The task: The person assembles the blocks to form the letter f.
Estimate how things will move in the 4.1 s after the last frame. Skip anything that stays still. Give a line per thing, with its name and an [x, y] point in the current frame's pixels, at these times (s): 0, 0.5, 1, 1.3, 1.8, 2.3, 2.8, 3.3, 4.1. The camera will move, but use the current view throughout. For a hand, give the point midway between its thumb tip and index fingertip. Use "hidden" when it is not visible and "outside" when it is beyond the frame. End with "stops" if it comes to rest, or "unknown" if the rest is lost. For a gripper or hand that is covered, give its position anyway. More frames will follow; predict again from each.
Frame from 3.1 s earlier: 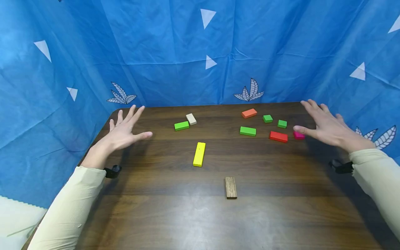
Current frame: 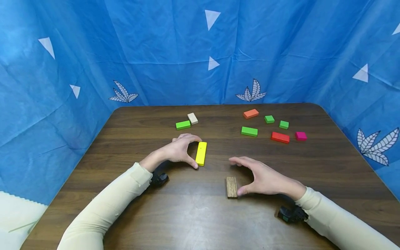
long yellow block: [201, 153] [205, 151] [213, 142] [217, 140] [221, 142] stops
brown wood-grain block: [232, 187] [232, 187] [232, 187] [232, 185] [231, 173] [228, 161] [225, 160] stops
left hand: [200, 155] [204, 150] [212, 142] [216, 140] stops
right hand: [232, 177] [230, 184] [229, 190] [230, 189] [229, 176] [227, 164] [226, 161] [224, 163] [223, 163]

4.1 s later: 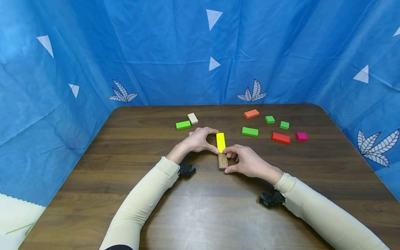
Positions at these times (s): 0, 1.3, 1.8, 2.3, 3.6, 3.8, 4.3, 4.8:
left hand: [219, 142] [219, 142] [218, 141] [199, 126] [180, 125] [180, 126] [181, 126] [184, 128]
right hand: [224, 164] [221, 155] stops

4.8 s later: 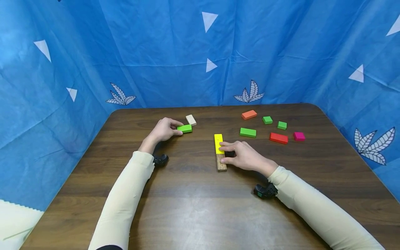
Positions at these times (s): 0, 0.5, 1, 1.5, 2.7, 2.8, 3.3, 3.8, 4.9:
green rectangular block: [184, 129] [192, 130] [196, 130] [196, 131] [199, 130] [199, 130] [208, 128] [214, 128] [218, 128]
left hand: [182, 129] [190, 132] [197, 129] [196, 130] [199, 131] [200, 130] [209, 128] [214, 129] [216, 129]

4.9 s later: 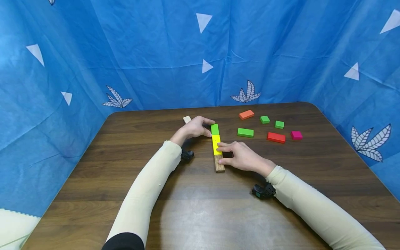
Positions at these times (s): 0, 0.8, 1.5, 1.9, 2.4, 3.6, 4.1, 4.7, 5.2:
green rectangular block: [246, 133] [246, 133] [246, 133] [246, 133] [246, 133] [246, 133] [246, 133] [242, 132] [235, 129]
left hand: [213, 130] [215, 133] [215, 141] stops

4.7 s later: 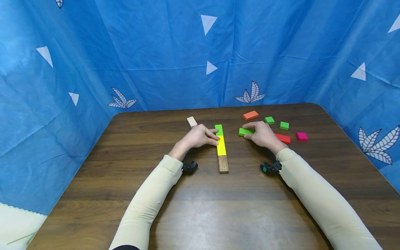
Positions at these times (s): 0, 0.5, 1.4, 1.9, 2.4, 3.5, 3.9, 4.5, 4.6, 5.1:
green rectangular block: [246, 133] [239, 130] [230, 128] [229, 128] [229, 128] [228, 130] hidden hidden hidden hidden
left hand: [219, 142] [219, 143] [220, 143] [220, 143] [219, 143] [220, 143] [220, 143] [218, 141] [216, 140] [202, 125]
right hand: [244, 131] [238, 130] [229, 127] [228, 127] [228, 127] [221, 134] stops

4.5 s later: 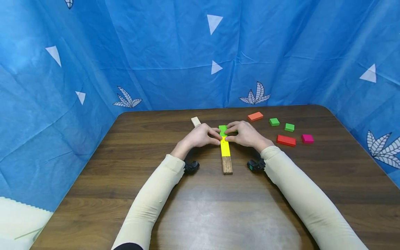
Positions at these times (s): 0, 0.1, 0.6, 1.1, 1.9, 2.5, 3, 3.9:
cream wooden block: [196, 122] [196, 122] [196, 122] [196, 122] [197, 123] [197, 125] [202, 126] [211, 129]
left hand: [221, 142] [220, 140] [206, 125] [196, 122] [196, 123] [196, 125] [200, 127] [211, 129]

